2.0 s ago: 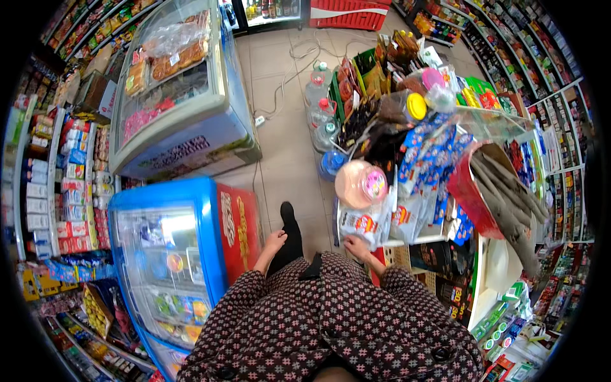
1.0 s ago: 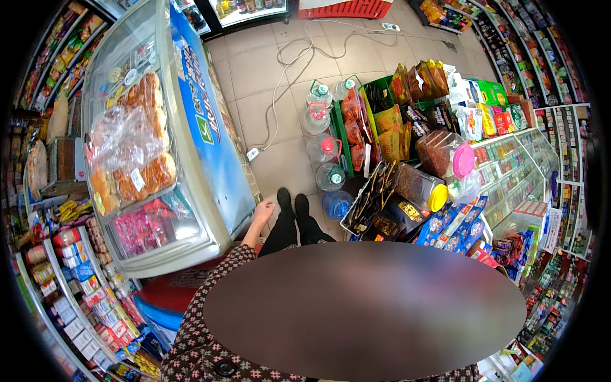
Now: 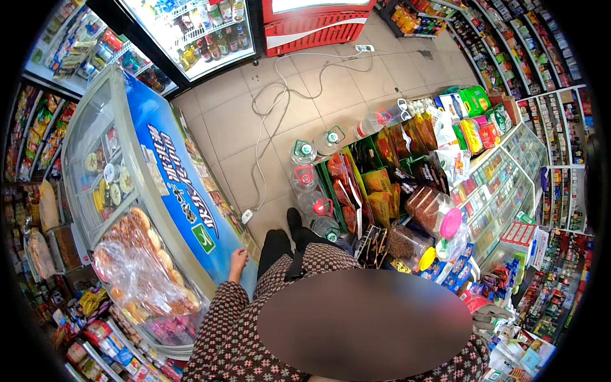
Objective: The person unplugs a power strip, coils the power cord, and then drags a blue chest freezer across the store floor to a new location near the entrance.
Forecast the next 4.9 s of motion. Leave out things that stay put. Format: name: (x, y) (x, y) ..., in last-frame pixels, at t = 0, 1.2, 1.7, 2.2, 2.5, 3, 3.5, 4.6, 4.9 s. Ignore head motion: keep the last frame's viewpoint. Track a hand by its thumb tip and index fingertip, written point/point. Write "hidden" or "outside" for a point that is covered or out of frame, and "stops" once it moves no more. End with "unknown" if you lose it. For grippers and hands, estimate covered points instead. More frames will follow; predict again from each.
white power strip with blue sockets: (364, 48) (364, 48) (364, 48) (364, 48) (364, 48) (364, 48) (355, 54) (356, 57) (356, 59)
grey power cord with plug: (277, 91) (277, 91) (277, 91) (277, 91) (277, 91) (277, 91) (337, 37) (328, 45) (328, 45)
white power cord with plug: (282, 76) (282, 76) (282, 76) (282, 76) (282, 76) (282, 76) (282, 76) (266, 65) (266, 66)
left hand: (245, 251)/(244, 248) (257, 116)/(256, 118) (305, 44)/(304, 47) (332, 26)/(329, 29) (352, 15)/(350, 16) (350, 35)/(346, 28) (356, 47)/(357, 39) (350, 50)/(354, 44) (349, 51)/(354, 45)
right hand: (359, 276)/(359, 277) (337, 178)/(335, 182) (366, 102)/(362, 105) (388, 54)/(385, 56) (390, 38)/(388, 41) (374, 39)/(372, 41) (360, 45)/(363, 48) (352, 52)/(352, 54) (349, 52)/(352, 54)

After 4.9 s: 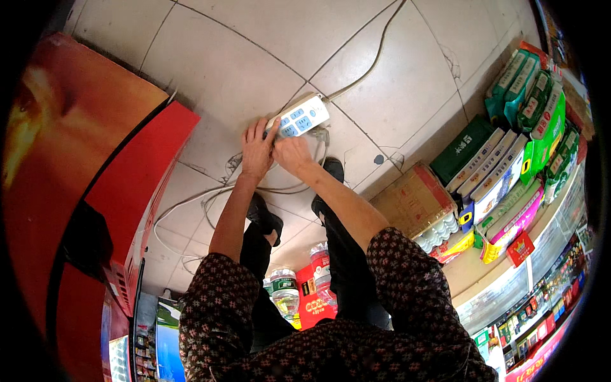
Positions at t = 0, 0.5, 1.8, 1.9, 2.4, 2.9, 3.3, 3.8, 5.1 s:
white power strip with blue sockets: (299, 119) (297, 118) (492, 324) (521, 325) (523, 326) (583, 212) hidden hidden hidden
left hand: (271, 145)/(279, 118) (276, 145)/(275, 114) (567, 201)/(543, 206) unknown
right hand: (273, 149)/(282, 151) (304, 164)/(315, 160) (497, 318)/(494, 295) (521, 328)/(521, 302) (525, 323)/(525, 307) (584, 206)/(580, 196) unknown

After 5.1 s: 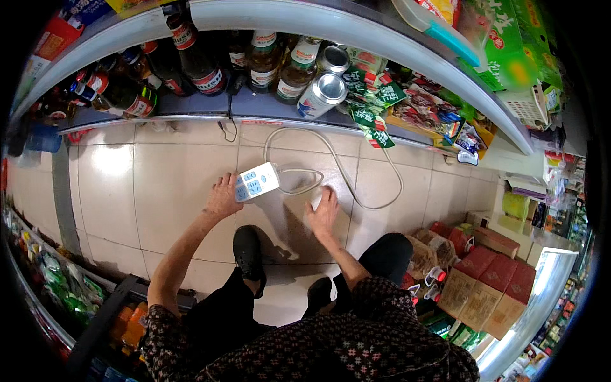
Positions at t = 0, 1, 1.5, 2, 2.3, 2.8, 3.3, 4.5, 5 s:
white power strip with blue sockets: (254, 182) (288, 146) (288, 146) (288, 146) (290, 147) (291, 148) (292, 148) (297, 136) hidden
black charger adapter: (236, 83) (238, 103) (239, 115) (262, 174) (256, 154) (264, 143) (264, 141) hidden hidden
left hand: (239, 202)/(236, 173) (255, 103)/(245, 82) (240, 126)/(225, 108) (262, 181)/(252, 156) (258, 160)/(254, 145) (263, 146)/(262, 139) (263, 145)/(260, 137) (275, 148)/(280, 124) (272, 131)/(269, 121)
right hand: (305, 202)/(321, 187) (357, 170)/(367, 158) (306, 179)/(310, 158) (270, 184)/(271, 180) (293, 170)/(288, 147) (297, 176)/(286, 153) (297, 176)/(286, 154) (327, 185)/(331, 171) (331, 164)/(329, 156)

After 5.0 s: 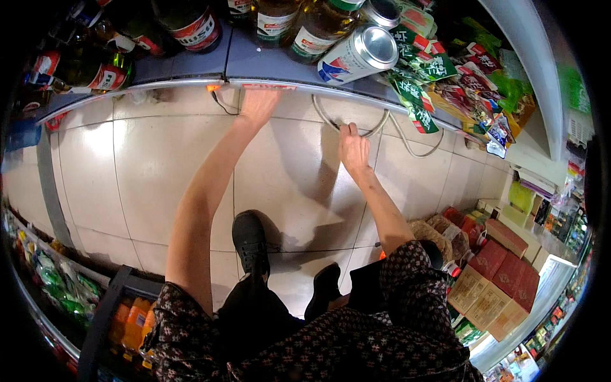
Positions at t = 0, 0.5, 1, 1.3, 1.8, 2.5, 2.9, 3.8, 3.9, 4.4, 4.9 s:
orange flashlight: (213, 88) (211, 86) (214, 102) (220, 114) (227, 102) (226, 115) (225, 109) (214, 91) stops
left hand: (279, 96)/(275, 85) (222, 88)/(208, 83) (226, 105)/(229, 110) (232, 113)/(238, 117) (241, 104)/(243, 109) (239, 122)/(241, 117) (242, 116)/(239, 111) (236, 122)/(229, 113) (261, 137)/(260, 125) (327, 154)/(342, 132) (317, 122)/(320, 100)
right hand: (348, 139)/(346, 129) (301, 156)/(297, 147) (239, 142)/(242, 123) (248, 136)/(253, 136) (253, 136)/(254, 134) (306, 161)/(303, 156) (308, 165)/(305, 160) (412, 135)/(413, 132) (409, 130)/(410, 125) (409, 149)/(414, 131) (385, 119)/(388, 110)

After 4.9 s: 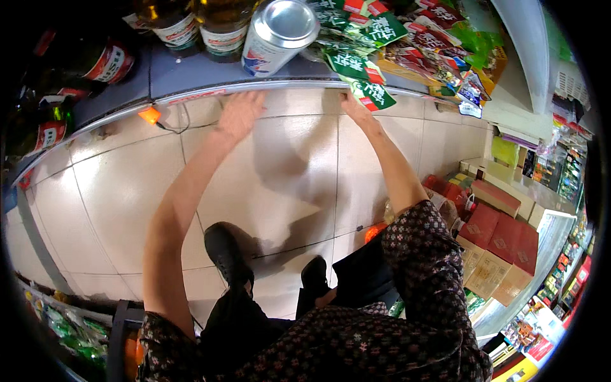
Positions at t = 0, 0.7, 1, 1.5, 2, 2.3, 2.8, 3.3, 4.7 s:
left hand: (263, 117)/(261, 93) (229, 192)/(228, 173) (196, 166)/(187, 150) (148, 117)/(143, 106) (249, 253)/(254, 240) (249, 244)/(252, 232) (240, 267)/(235, 261) outside outside
right hand: (338, 95)/(340, 86) (304, 145)/(289, 125) (347, 207)/(334, 190) (345, 198)/(335, 181) (383, 225)/(378, 207) (362, 271)/(354, 257) (343, 338)/(332, 330) (381, 353)/(372, 332) outside

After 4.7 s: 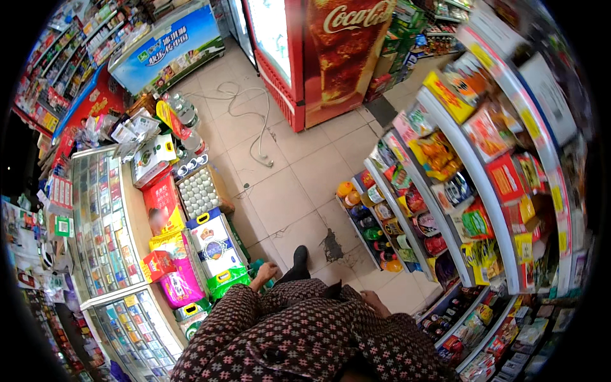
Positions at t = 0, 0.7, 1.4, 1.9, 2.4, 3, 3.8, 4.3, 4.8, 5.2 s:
grey power cord with plug: (232, 100) (232, 100) (232, 100) (232, 100) (232, 100) (234, 101) (193, 52) (193, 60) (186, 57) (190, 52)
white power cord with plug: (260, 90) (260, 90) (260, 90) (260, 90) (260, 90) (240, 108) (226, 79) (199, 59) (189, 64) (186, 66)
left hand: (278, 268)/(278, 267) (235, 202)/(236, 203) (195, 147)/(197, 149) (198, 102)/(200, 104) (218, 103)/(218, 103) (219, 109)/(219, 110) (180, 57)/(181, 55) (185, 63)/(186, 63) (180, 57)/(182, 56) (173, 60)/(174, 60)
right hand: (360, 295)/(360, 291) (324, 196)/(326, 199) (253, 116)/(256, 120) (238, 93)/(240, 94) (231, 96)/(234, 96) (238, 99)/(240, 100) (225, 68)/(227, 70) (194, 45)/(195, 47) (188, 51)/(188, 49) (187, 51)/(190, 51)

